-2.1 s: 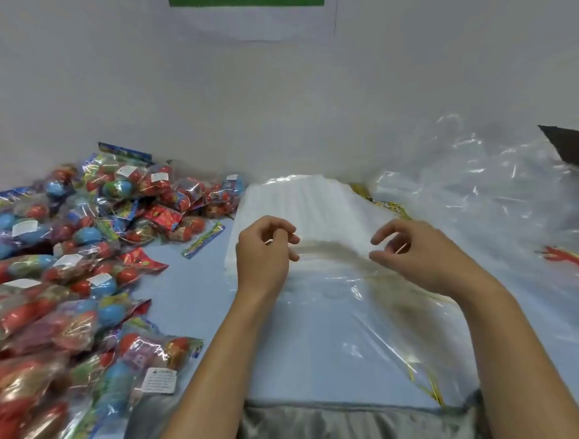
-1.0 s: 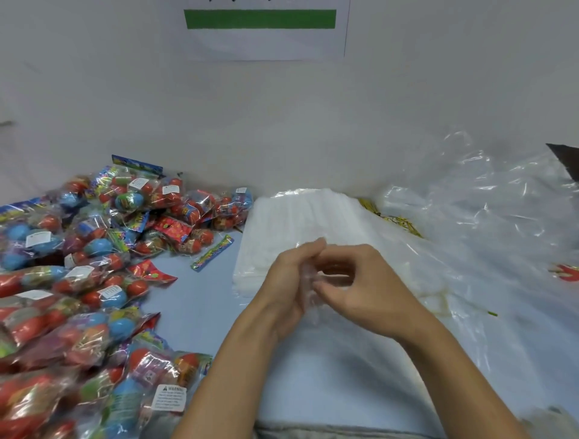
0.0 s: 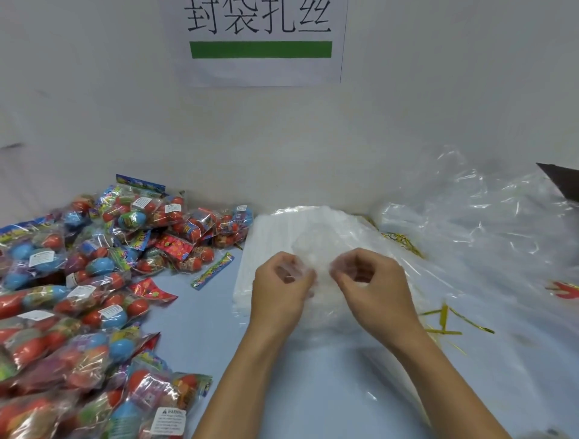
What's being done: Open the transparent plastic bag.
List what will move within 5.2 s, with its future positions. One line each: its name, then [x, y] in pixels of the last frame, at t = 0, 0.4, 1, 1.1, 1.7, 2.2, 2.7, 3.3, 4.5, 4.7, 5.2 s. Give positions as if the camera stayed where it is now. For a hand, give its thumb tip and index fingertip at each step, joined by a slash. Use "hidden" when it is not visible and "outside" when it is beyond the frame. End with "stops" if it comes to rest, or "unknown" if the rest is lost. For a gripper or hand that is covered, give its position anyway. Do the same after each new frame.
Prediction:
transparent plastic bag: [323, 272] [321, 263] [324, 260] [328, 263] [326, 265] [314, 271] [298, 270] [323, 267] [349, 253] [382, 242] [379, 241]
left hand: [311, 271]/[304, 270] [292, 257]/[281, 246] [286, 259]/[289, 244] [312, 267]/[310, 259] [313, 270]/[304, 240] [292, 262]/[270, 233] [249, 263]/[251, 261] [290, 278]/[293, 280] [318, 282]/[282, 223] [226, 269]/[217, 262] [211, 291]/[220, 291]
right hand: [335, 270]/[331, 271] [347, 271]/[345, 235] [353, 269]/[352, 243] [339, 270]/[343, 255] [342, 266]/[347, 262] [338, 269]/[343, 263] [329, 278]/[338, 250] [344, 276]/[359, 286] [382, 263]/[391, 250] [398, 250]/[426, 242] [386, 250]/[408, 212]

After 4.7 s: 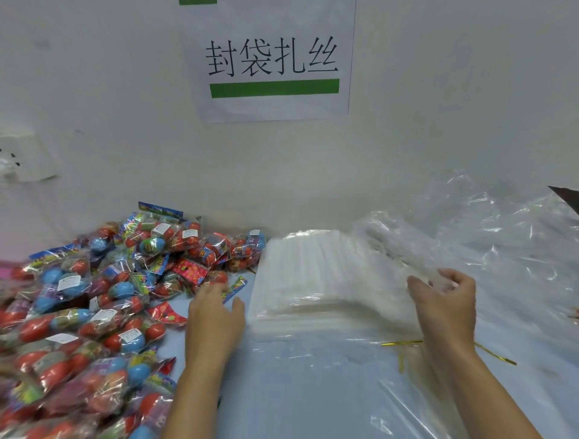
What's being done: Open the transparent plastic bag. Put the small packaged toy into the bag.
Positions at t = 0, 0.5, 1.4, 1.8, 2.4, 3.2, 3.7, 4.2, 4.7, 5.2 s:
toy egg packet with blue header: [219, 282] [219, 293] [206, 292] [283, 278] [319, 310] [320, 308] [332, 296] [314, 295] [322, 296] [320, 284]
toy egg packet with red header: [190, 270] [190, 270] [190, 270] [190, 270] [190, 270] [190, 270] [238, 268] [331, 309] [335, 309] [340, 301]
left hand: [239, 294]/[230, 286] [225, 316]/[233, 315] [205, 299]/[196, 304] [256, 248]/[263, 255] [305, 276]/[307, 279] [228, 295]/[209, 282] [247, 258]/[252, 250] [337, 276]/[350, 267] [305, 254]/[311, 244] [326, 260]/[322, 274]
right hand: [410, 275]/[438, 267] [397, 277]/[418, 238] [343, 296]/[325, 284] [317, 289]/[300, 292] [325, 300]/[328, 265] [326, 302]/[321, 297] [339, 291]/[330, 293] [335, 276]/[304, 286] [321, 295]/[314, 292] [335, 288]/[325, 272]

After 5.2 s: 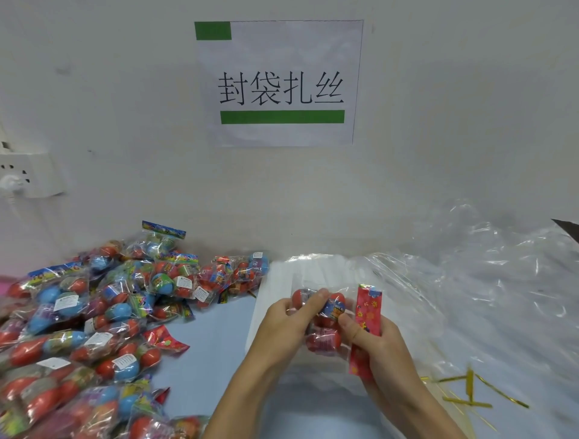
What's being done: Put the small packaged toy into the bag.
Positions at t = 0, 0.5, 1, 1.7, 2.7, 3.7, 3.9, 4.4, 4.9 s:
transparent plastic bag: [398, 295] [398, 295] [398, 295] [398, 295] [390, 291] [306, 295] [303, 300] [323, 318] [322, 285]
toy egg packet with blue header: [326, 317] [331, 321] [343, 331] [346, 332] [349, 327] [351, 326] [362, 317] [341, 345] [353, 330]
toy egg packet with red header: [344, 333] [349, 337] [351, 342] [352, 344] [359, 343] [364, 343] [377, 333] [368, 357] [357, 347]
left hand: [330, 289]/[325, 302] [331, 285]/[319, 281] [312, 277]/[313, 280] [318, 285]/[317, 318] [293, 288]/[314, 292] [279, 301]/[269, 273] [286, 310]/[263, 265] [306, 299]/[307, 298] [326, 308]/[327, 305]
right hand: [339, 318]/[329, 301] [341, 304]/[325, 307] [330, 304]/[319, 314] [327, 307]/[316, 319] [342, 307]/[345, 326] [337, 311]/[337, 318] [364, 298]/[352, 308] [333, 333]/[324, 318] [332, 315]/[337, 318]

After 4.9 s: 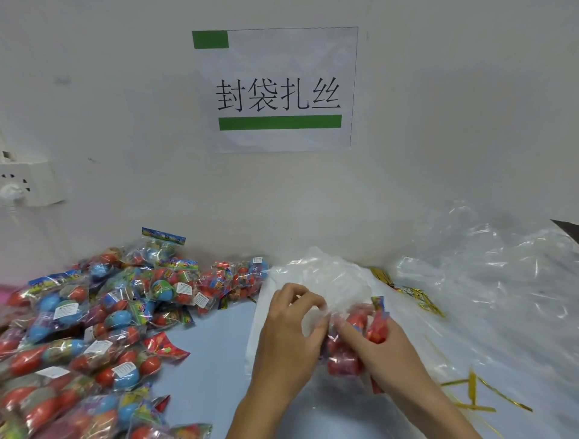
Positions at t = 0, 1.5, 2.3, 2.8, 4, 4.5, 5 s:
transparent plastic bag: [321, 290] [344, 273] [345, 280] [325, 279] [316, 280] [342, 278] [352, 272]
toy egg packet with blue header: [353, 335] [374, 305] [379, 307] [366, 313] [347, 323] [370, 309] [375, 305]
toy egg packet with red header: [357, 351] [383, 325] [385, 328] [372, 333] [356, 335] [383, 323] [387, 321]
left hand: [326, 313]/[327, 309] [327, 305]/[324, 339] [340, 305]/[347, 304] [328, 303]/[328, 304] [335, 299]/[342, 298] [335, 310]/[345, 312] [331, 315]/[320, 311]
right hand: [332, 319]/[337, 322] [361, 304]/[369, 294] [364, 304]/[375, 301] [350, 305]/[347, 296] [317, 343]/[333, 308] [352, 307]/[372, 303] [364, 301]/[379, 295]

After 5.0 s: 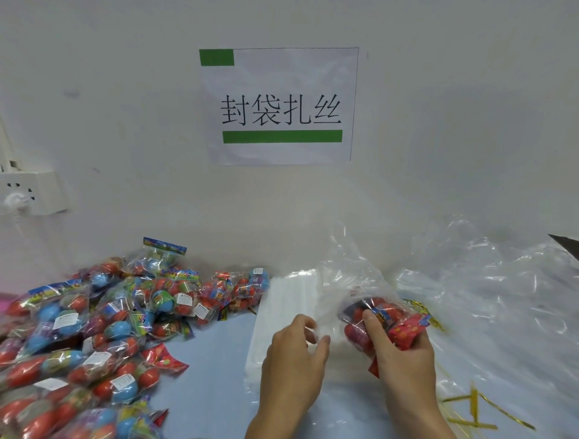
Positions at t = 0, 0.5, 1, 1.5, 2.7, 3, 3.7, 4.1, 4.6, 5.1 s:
transparent plastic bag: [353, 285] [351, 292] [353, 283] [324, 283] [353, 283] [358, 293] [335, 289] [344, 293] [339, 296] [353, 295]
toy egg packet with blue header: [375, 319] [376, 315] [379, 315] [353, 327] [370, 317] [369, 309] [361, 323] [359, 323] [359, 341] [361, 320]
toy egg packet with red header: [387, 335] [392, 342] [393, 335] [365, 342] [380, 340] [383, 337] [370, 337] [375, 340] [365, 350] [373, 338]
left hand: [332, 328]/[321, 324] [356, 352]/[357, 351] [359, 357]/[324, 303] [328, 306]/[333, 305] [330, 308]/[316, 308] [364, 345]/[350, 334] [346, 307]/[344, 300] [374, 326]/[376, 326] [367, 316]/[368, 312] [354, 298]/[347, 291]
right hand: [365, 314]/[380, 309] [381, 313]/[378, 308] [372, 311]/[386, 303] [326, 339]/[347, 306] [364, 312]/[362, 325] [380, 312]/[360, 316] [328, 335]/[335, 325] [347, 334]/[343, 336] [332, 344]/[335, 333] [334, 324]/[353, 330]

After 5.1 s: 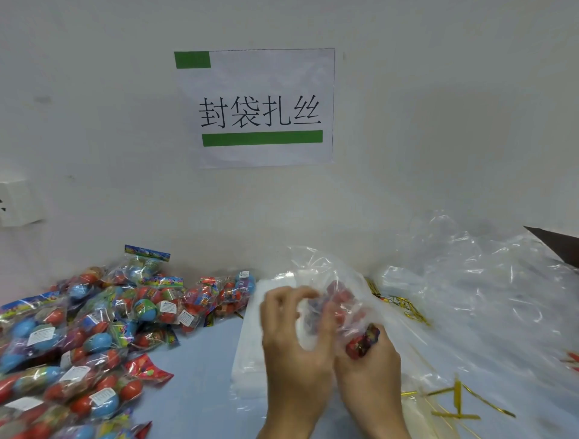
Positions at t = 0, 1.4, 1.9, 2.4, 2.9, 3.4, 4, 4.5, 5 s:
transparent plastic bag: [335, 294] [337, 344] [340, 317] [347, 327] [330, 350] [300, 348] [279, 350] [275, 356] [287, 351]
toy egg packet with blue header: [344, 319] [332, 335] [325, 317] [340, 316] [325, 356] [297, 353] [283, 343] [282, 353] [273, 356]
toy egg packet with red header: [356, 337] [339, 350] [342, 344] [354, 341] [330, 368] [313, 376] [295, 366] [292, 376] [298, 365]
left hand: [334, 297]/[327, 291] [295, 294]/[295, 272] [337, 316]/[312, 299] [311, 307]/[280, 285] [317, 302]/[321, 308] [240, 291]/[259, 297] [205, 315]/[215, 309] [204, 321]/[211, 318] [203, 322]/[219, 325]
right hand: [317, 324]/[337, 329] [313, 330]/[313, 351] [341, 309]/[311, 305] [341, 315]/[329, 308] [297, 349]/[304, 366] [310, 324]/[331, 383] [298, 345]/[302, 315] [322, 336]/[308, 321] [333, 341]/[333, 309]

